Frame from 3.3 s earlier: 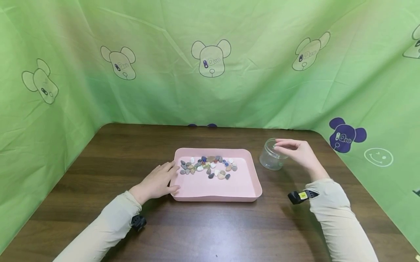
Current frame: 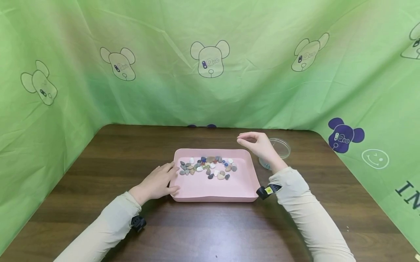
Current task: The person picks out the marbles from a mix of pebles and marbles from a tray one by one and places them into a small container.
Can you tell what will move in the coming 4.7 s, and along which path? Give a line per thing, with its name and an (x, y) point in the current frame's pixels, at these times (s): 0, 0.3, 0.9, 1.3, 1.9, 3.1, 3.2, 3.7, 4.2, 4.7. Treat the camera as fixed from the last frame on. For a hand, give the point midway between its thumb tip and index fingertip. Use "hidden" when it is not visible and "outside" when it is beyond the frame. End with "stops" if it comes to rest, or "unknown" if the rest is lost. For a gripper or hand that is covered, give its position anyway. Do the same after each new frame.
right hand: (249, 139) (245, 142) (240, 142) (236, 147) (235, 155) (234, 161) (234, 162) (234, 164) (234, 164) (232, 159)

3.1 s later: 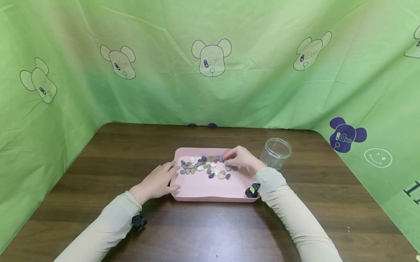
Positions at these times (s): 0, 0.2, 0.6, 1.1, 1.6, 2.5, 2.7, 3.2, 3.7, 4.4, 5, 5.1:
dark blue glass marble: (224, 161) (224, 161) (223, 161) (222, 162) (222, 159) (223, 153) (224, 151) (226, 149) (229, 148) (237, 145) (247, 145) (248, 144)
right hand: (235, 161) (235, 162) (235, 163) (234, 163) (233, 159) (237, 152) (237, 151) (238, 149) (242, 147) (249, 145) (259, 144) (261, 144)

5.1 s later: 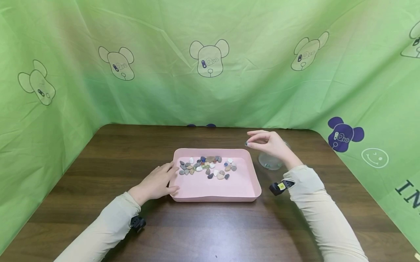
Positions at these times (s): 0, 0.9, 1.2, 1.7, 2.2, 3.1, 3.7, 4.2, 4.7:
dark blue glass marble: (246, 144) (262, 144) (266, 144) (274, 145) (280, 145) (284, 146) hidden hidden hidden
right hand: (259, 144) (274, 144) (279, 143) (287, 144) (293, 144) (297, 146) (299, 146) (296, 143) (285, 138)

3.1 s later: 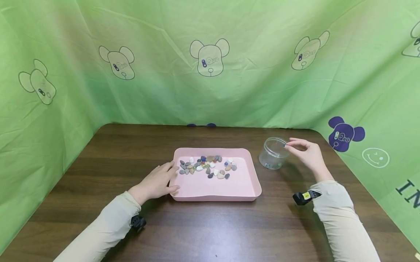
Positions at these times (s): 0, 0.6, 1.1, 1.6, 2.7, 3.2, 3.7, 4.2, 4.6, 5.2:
right hand: (297, 145) (299, 146) (296, 142) (285, 138) (256, 134) (245, 139) (240, 148) (239, 155) (238, 159) (237, 162)

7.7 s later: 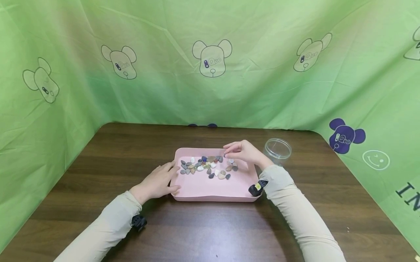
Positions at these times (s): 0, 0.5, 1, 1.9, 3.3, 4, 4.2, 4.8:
bright blue glass marble: (224, 156) (226, 152) (230, 150) (241, 148) (266, 146) (273, 146) (275, 146) (282, 146)
right hand: (236, 155) (238, 151) (241, 150) (252, 147) (278, 145) (285, 145) (287, 145) (293, 145)

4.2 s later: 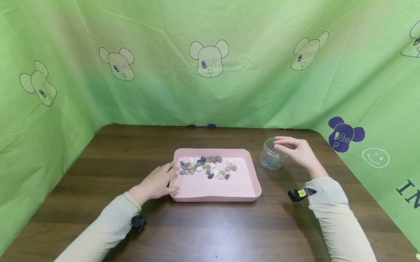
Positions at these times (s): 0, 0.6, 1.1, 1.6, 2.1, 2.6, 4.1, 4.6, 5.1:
right hand: (286, 145) (292, 144) (296, 147) (296, 148) (296, 142) (280, 137) (236, 144) (231, 147) (226, 154)

